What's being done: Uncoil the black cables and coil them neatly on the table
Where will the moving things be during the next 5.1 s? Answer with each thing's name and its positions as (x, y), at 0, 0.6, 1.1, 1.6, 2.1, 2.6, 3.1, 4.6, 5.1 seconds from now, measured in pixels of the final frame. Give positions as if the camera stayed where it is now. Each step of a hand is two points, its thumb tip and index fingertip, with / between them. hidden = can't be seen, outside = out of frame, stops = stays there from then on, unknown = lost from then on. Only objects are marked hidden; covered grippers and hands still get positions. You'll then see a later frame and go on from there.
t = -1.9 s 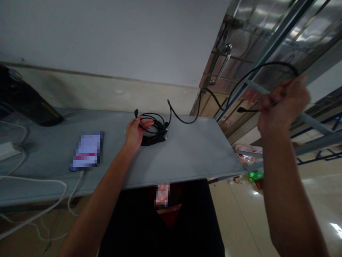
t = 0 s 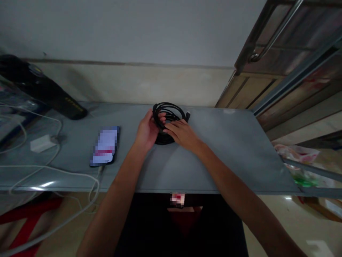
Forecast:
black cable: (170, 113) (172, 115) (171, 114) (176, 118) (170, 116) (165, 120) (164, 122) (179, 127) (179, 127)
left hand: (152, 108)/(160, 112) (154, 110)/(156, 109) (149, 110)/(159, 104) (158, 113)/(169, 109) (161, 114)/(160, 110) (153, 117)/(150, 112) (151, 120)/(147, 112) (158, 111)/(160, 114) (155, 111)/(157, 115)
right hand: (162, 133)/(162, 130) (166, 136)/(170, 131) (176, 124)/(173, 126) (187, 115)/(182, 103) (181, 117)/(178, 106) (181, 121)/(173, 112) (180, 118)/(179, 110) (197, 107)/(194, 113) (203, 106)/(198, 111)

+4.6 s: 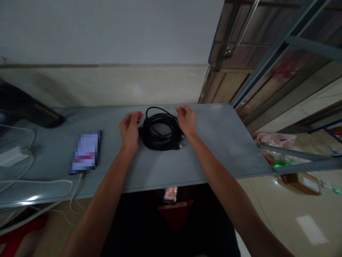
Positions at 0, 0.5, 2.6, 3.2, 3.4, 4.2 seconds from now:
bundle of coiled black cables: (161, 133) (161, 133) (161, 133) (161, 129) (164, 130) (206, 126)
right hand: (177, 105)/(176, 111) (182, 103)/(179, 108) (175, 104)/(174, 112) (146, 154)/(153, 139) (154, 150)/(158, 139) (202, 138)/(209, 134)

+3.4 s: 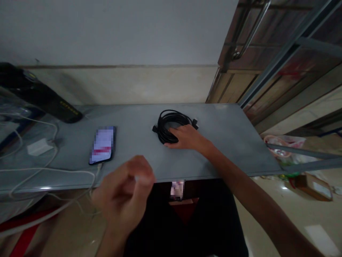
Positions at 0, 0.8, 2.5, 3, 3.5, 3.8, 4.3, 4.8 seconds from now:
black cable: hidden hidden hidden (175, 114) (167, 117) (168, 117) (172, 114) (171, 113)
bundle of coiled black cables: (174, 127) (214, 125) (218, 126) stops
right hand: (165, 145)/(169, 135) (210, 136)/(217, 132) unknown

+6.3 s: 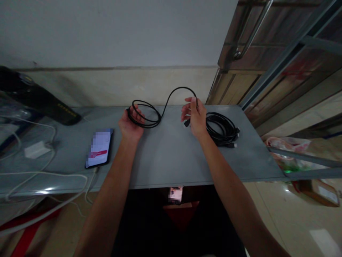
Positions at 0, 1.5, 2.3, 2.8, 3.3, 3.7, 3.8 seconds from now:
black cable: (158, 114) (164, 108) (160, 111) (163, 113) (164, 116) stops
left hand: (127, 110)/(134, 107) (135, 111)/(146, 108) (144, 101)/(156, 104) (150, 105)/(161, 107) (153, 109)/(160, 107) (149, 105)/(160, 106) (154, 108)/(161, 108)
right hand: (194, 96)/(186, 101) (188, 102)/(181, 104) (160, 126)/(160, 124) (163, 129)/(161, 126) (155, 134)/(162, 131) (159, 131)/(164, 132) (164, 128)/(167, 130)

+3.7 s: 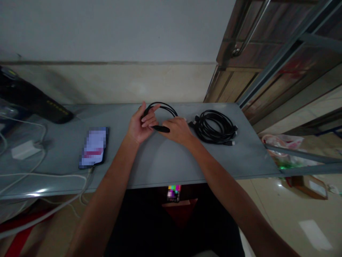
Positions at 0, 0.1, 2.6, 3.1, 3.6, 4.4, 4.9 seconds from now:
black cable: (160, 116) (160, 116) (156, 127) stops
black cable: hidden hidden hidden hidden hidden (209, 122) (266, 76)
right hand: (157, 130)/(163, 131) (162, 126)/(165, 128) (186, 201)/(179, 189) (188, 202)/(181, 189) (207, 203)/(200, 196) (213, 131)/(218, 129) (322, 42)/(302, 72)

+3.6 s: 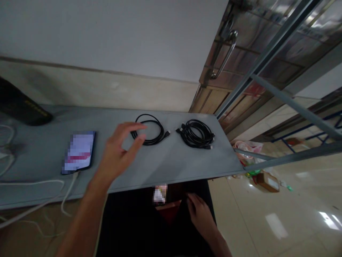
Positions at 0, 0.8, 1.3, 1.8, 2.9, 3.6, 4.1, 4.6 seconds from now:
black cable: hidden (193, 130) (228, 103) (255, 21) (153, 117) (153, 116) (152, 114) (163, 107)
left hand: (148, 143)/(148, 134) (143, 151)/(145, 144) (141, 150)/(143, 143) (157, 158)/(152, 138) (144, 109)/(153, 105) (141, 109)/(147, 101) (136, 107)/(146, 104) (110, 104)/(122, 102)
right hand: (191, 201)/(184, 195) (196, 137)/(200, 136) (251, 90)/(246, 103) unknown

